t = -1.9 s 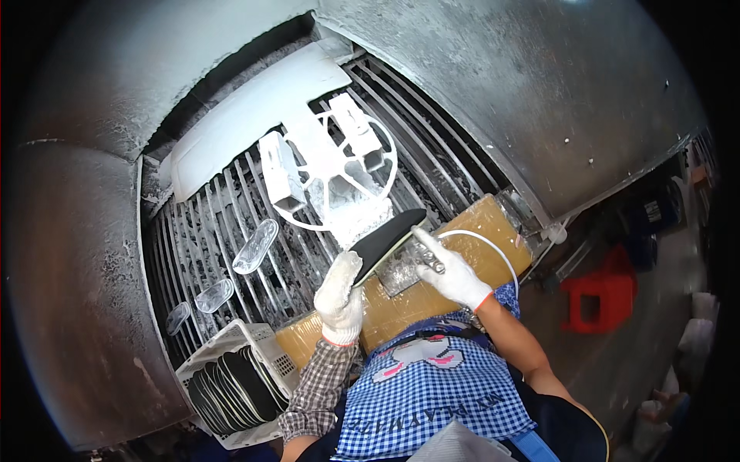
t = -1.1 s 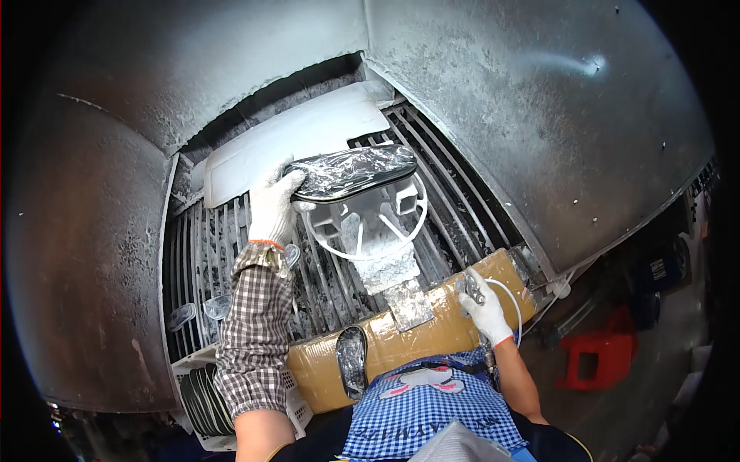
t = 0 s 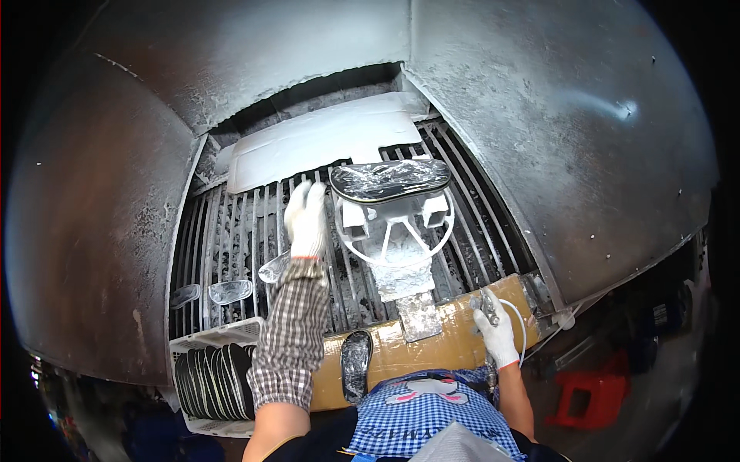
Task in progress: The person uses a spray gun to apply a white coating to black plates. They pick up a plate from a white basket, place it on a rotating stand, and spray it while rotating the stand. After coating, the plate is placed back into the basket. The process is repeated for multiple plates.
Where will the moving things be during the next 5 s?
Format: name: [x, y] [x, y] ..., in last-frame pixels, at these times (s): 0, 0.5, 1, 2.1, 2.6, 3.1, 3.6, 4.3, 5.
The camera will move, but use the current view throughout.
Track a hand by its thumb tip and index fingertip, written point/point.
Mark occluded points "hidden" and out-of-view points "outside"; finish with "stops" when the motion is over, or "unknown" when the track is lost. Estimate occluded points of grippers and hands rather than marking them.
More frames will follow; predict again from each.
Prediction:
metal spray gun: [486, 307] [483, 279] [443, 264] [484, 233] [487, 230] [509, 225] [514, 237] [512, 257] [478, 250]
left hand: [323, 189]/[320, 187] [370, 255]/[382, 250] [396, 258]/[407, 247] [392, 261]/[402, 254] [383, 260]/[394, 254] [365, 261]/[376, 257] [341, 255]/[352, 252] [366, 262]/[379, 257] [319, 242]/[334, 239]
right hand: [479, 314]/[488, 292] [477, 294]/[479, 261] [437, 278]/[436, 229] [478, 241]/[484, 209] [483, 238]/[483, 210] [505, 228]/[510, 202] [509, 244]/[514, 216] [519, 262]/[517, 232] [474, 260]/[471, 228]

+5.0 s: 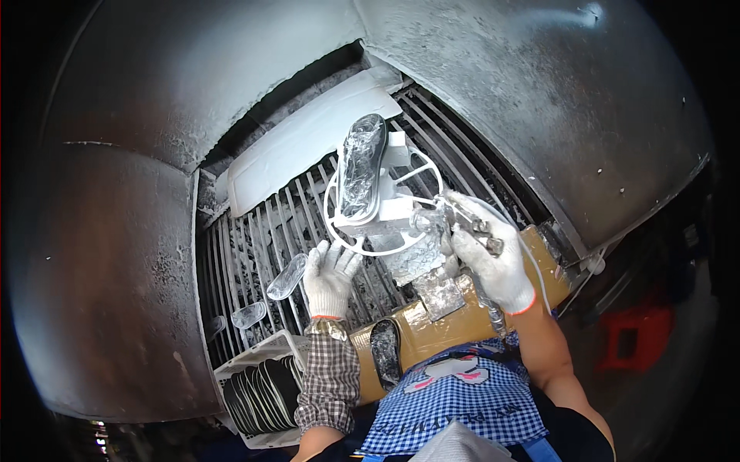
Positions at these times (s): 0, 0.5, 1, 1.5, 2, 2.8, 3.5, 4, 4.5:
metal spray gun: [457, 222] [449, 214] [459, 190] [432, 210] [450, 203] [483, 210] [503, 209] [494, 227] [479, 222]
left hand: [312, 249]/[329, 240] [303, 244]/[317, 239] [301, 242]/[312, 236] [371, 262]/[382, 246] [360, 258]/[372, 242] [328, 259]/[339, 248] [373, 256]/[385, 246] [354, 262]/[368, 247] [328, 258]/[340, 247]
right hand: [452, 235]/[446, 198] [442, 230]/[436, 193] [452, 201]/[454, 166] [422, 225]/[426, 185] [443, 218]/[445, 181] [477, 221]/[479, 181] [500, 221]/[500, 181] [491, 239]/[488, 198] [479, 234]/[470, 197]

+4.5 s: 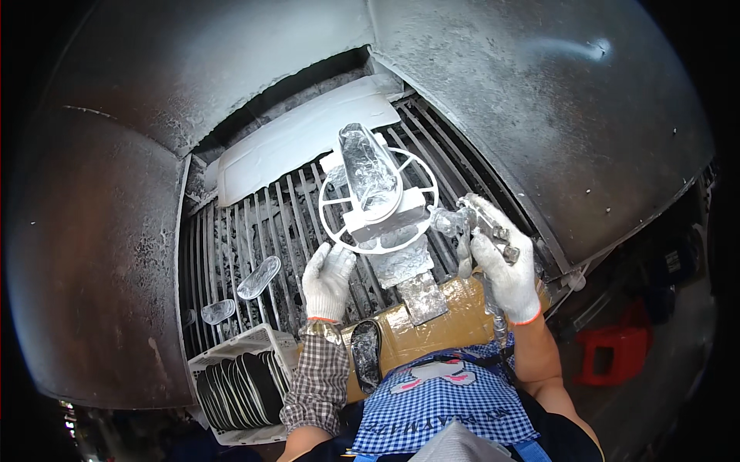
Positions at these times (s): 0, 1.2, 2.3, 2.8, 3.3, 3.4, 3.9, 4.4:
black film-covered shoe sole: [369, 172] [361, 170] [360, 168] [357, 164] [261, 253] [285, 265] [309, 279] [302, 281]
metal spray gun: [475, 226] [471, 209] [497, 264] [489, 273] [478, 278] [478, 278] [475, 279] [472, 285]
left hand: [318, 254]/[329, 245] [320, 240]/[325, 240] [381, 201]/[383, 194] [374, 170]/[376, 166] [267, 261]/[267, 251] [291, 271]/[290, 263] [313, 283]/[318, 276] [361, 307]/[347, 298]
right hand: [475, 236]/[468, 202] [470, 213]/[472, 179] [489, 268]/[494, 245] [482, 275]/[483, 251] [471, 282]/[472, 262] [469, 283]/[471, 263] [467, 282]/[467, 263] [465, 288]/[464, 269]

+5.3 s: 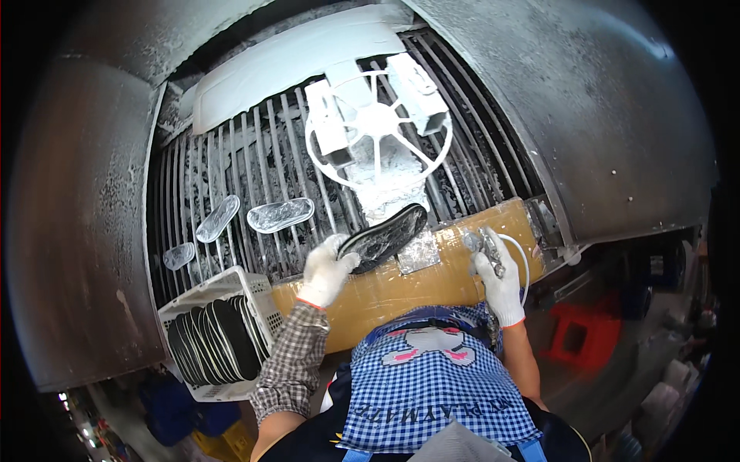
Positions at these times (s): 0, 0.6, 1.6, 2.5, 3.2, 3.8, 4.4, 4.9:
black film-covered shoe sole: [382, 239] [424, 228] [445, 226] [375, 72] [370, 81] stops
metal spray gun: [486, 248] [439, 257] [470, 244] [495, 250] [492, 248] [491, 247] [486, 239] [442, 192]
left hand: [354, 256]/[350, 242] [383, 256]/[391, 230] [390, 252]/[403, 229] [308, 76]/[306, 61] [305, 85]/[299, 80] [306, 88]/[309, 86] [307, 90]/[311, 92] [343, 188]/[342, 177]
right hand: [478, 257]/[485, 232] [444, 271]/[454, 231] [461, 255]/[478, 216] [486, 258]/[494, 232] [482, 257]/[492, 230] [481, 256]/[490, 226] [477, 249]/[485, 218] [433, 220]/[430, 157]

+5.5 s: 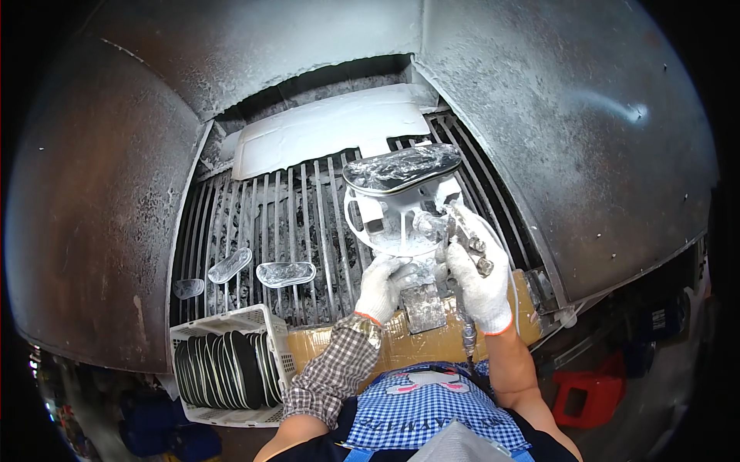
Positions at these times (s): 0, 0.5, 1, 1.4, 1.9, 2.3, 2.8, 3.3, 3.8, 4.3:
black film-covered shoe sole: [401, 167] [403, 169] [407, 166] [410, 167] [412, 168] [416, 168] [418, 169] [413, 172] stops
metal spray gun: [456, 234] [479, 228] [492, 228] [498, 224] [519, 223] [523, 239] [520, 255] [506, 253] [491, 237] [474, 244]
left hand: [398, 262]/[403, 247] [396, 263]/[403, 248] [392, 260]/[401, 251] [381, 259]/[390, 249] [364, 254]/[374, 247] [355, 252]/[362, 243] [374, 255]/[384, 244] [342, 244]/[352, 235] [327, 232]/[336, 225] [334, 239]/[343, 235]
right hand: [449, 248]/[456, 207] [472, 240]/[478, 206] [485, 240]/[493, 206] [494, 234]/[498, 204] [518, 227]/[524, 199] [521, 246]/[527, 216] [523, 262]/[524, 229] [505, 261]/[507, 227] [487, 246]/[488, 212] [469, 255]/[468, 217]

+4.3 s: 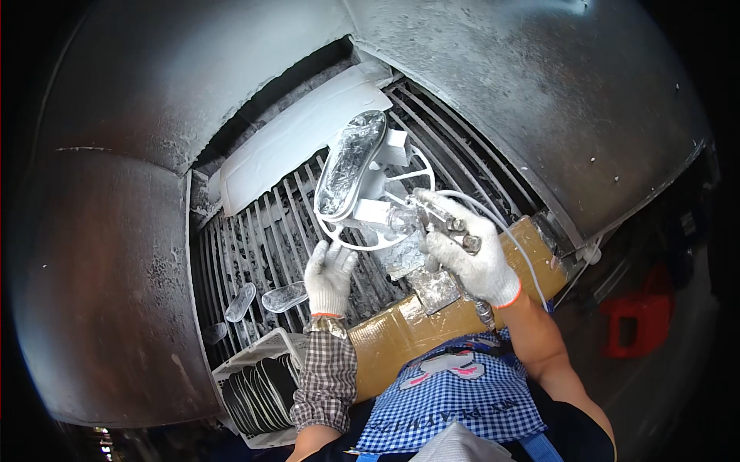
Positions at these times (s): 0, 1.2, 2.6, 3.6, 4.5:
metal spray gun: [434, 222] [410, 224] [469, 215] [493, 212] [453, 217]
left hand: [319, 249]/[327, 242] [348, 258]/[359, 240] [365, 252]/[374, 242] [332, 255]/[344, 244] [337, 261]/[345, 253]
right hand: [428, 238]/[421, 194] [407, 243]/[402, 203] [467, 232]/[468, 187] [492, 228]/[488, 186] [451, 233]/[449, 191]

